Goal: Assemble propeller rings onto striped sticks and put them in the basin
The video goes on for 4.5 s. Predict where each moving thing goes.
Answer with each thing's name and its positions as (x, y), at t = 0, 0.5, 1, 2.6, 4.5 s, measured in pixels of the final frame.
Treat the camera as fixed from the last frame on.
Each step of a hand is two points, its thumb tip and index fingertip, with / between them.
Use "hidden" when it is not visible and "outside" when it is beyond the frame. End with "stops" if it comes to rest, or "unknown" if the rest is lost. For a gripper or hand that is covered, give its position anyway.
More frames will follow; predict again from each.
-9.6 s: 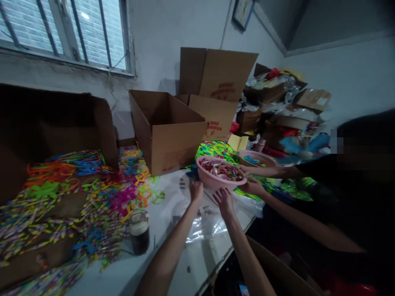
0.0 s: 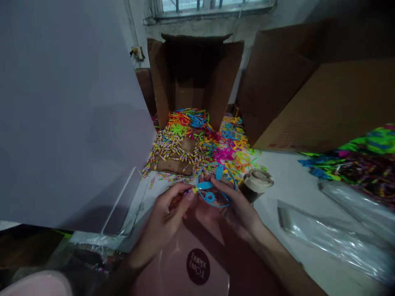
lidded cup of dark drink: (254, 186) (254, 186) (254, 186) (251, 188) (276, 177)
blue propeller ring: (215, 188) (217, 217) (220, 221) (200, 227) (200, 227)
orange striped stick: (187, 192) (183, 199) (184, 205) (179, 226) (179, 226)
left hand: (193, 193)/(195, 192) (192, 196)/(193, 196) (194, 205)/(193, 209) (192, 165)/(189, 165) (203, 192)/(204, 192)
right hand: (209, 179)/(207, 178) (206, 207)/(205, 205) (206, 213)/(206, 214) (236, 192)/(258, 184) (210, 200)/(208, 206)

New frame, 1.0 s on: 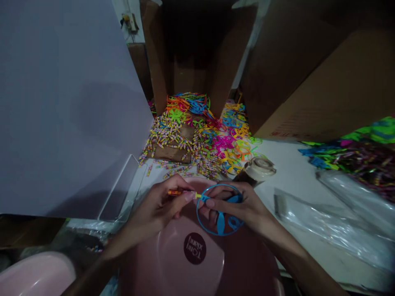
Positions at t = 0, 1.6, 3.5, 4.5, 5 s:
lidded cup of dark drink: (256, 171) (251, 176) (279, 165) stops
blue propeller ring: (220, 210) (200, 213) stops
orange striped stick: (182, 193) (180, 212) stops
yellow propeller ring: hidden hidden (223, 198) (216, 212) (187, 192)
striped stick: hidden hidden (193, 179) (188, 193) (179, 177)
left hand: (193, 194)/(192, 197) (191, 152)/(188, 152) (204, 180)/(204, 180) (197, 195)/(197, 196) (167, 170)/(170, 168)
right hand: (207, 201)/(206, 203) (236, 180)/(258, 172) (211, 188)/(209, 194) (202, 204)/(201, 200) (224, 167)/(228, 164)

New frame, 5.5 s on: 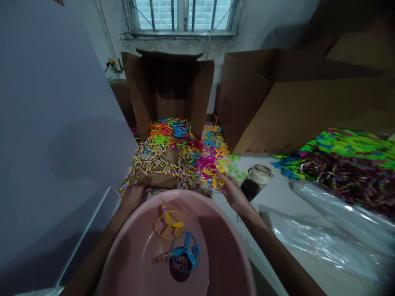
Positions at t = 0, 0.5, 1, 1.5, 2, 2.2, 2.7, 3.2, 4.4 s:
yellow propeller ring: (214, 177) (201, 200) (201, 209) (202, 217) (202, 220) (202, 223) (203, 272) stops
multicolored striped stick: hidden (168, 198) (163, 208) (166, 215) (170, 218) (168, 239) hidden hidden outside
green propeller ring: hidden hidden hidden hidden hidden hidden hidden (202, 168) (201, 232)
striped stick: hidden hidden hidden hidden hidden hidden hidden (125, 185) (159, 222)
left hand: (145, 190)/(148, 187) (171, 199)/(171, 197) (171, 210)/(168, 210) (174, 218)/(174, 217) (177, 221)/(177, 221) (167, 217)/(169, 220) unknown
right hand: (218, 169)/(212, 174) (192, 201)/(193, 200) (184, 211)/(187, 203) (185, 219)/(185, 217) (184, 224)/(188, 223) (199, 213)/(192, 216) (191, 175)/(193, 172) (205, 158)/(204, 161) (181, 227)/(181, 232)

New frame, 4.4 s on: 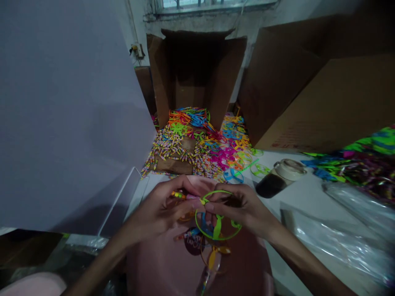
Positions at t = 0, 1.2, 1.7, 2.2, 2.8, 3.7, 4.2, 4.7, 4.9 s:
green propeller ring: (218, 215) (215, 229) (211, 233) (206, 237) (197, 213) stops
striped stick: (185, 197) (183, 204) (178, 210) (178, 216) hidden hidden hidden hidden hidden
magenta propeller ring: hidden hidden hidden hidden (220, 159) (219, 156) (206, 192) (217, 218) (219, 225)
green and pink striped stick: hidden hidden hidden hidden hidden hidden (172, 166) (184, 198) (186, 206)
left hand: (204, 201)/(199, 200) (193, 210)/(194, 209) (191, 219)/(187, 219) (189, 227)/(189, 226) (175, 176)/(174, 177) unknown
right hand: (204, 205)/(204, 210) (196, 219)/(199, 223) (192, 224)/(196, 227) (190, 230)/(192, 230) (213, 154)/(218, 151) (217, 149)/(219, 150) (204, 184)/(208, 183) (201, 212)/(206, 217) (201, 218)/(205, 221)

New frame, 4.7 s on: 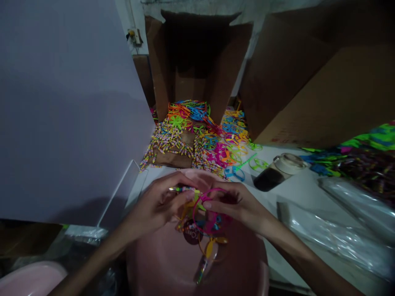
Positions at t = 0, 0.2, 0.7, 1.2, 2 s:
magenta propeller ring: (217, 210) (219, 216) (216, 238) (223, 255) (210, 248)
green and pink striped stick: (184, 190) (186, 197) (183, 212) (185, 229) (181, 230)
left hand: (197, 194)/(201, 192) (198, 203)/(198, 199) (191, 223)/(192, 215) (187, 238)/(193, 231) (188, 239)/(187, 237)
right hand: (202, 203)/(206, 208) (201, 209)/(205, 212) (199, 230)/(202, 232) (200, 245)/(200, 246) (201, 249)/(194, 254)

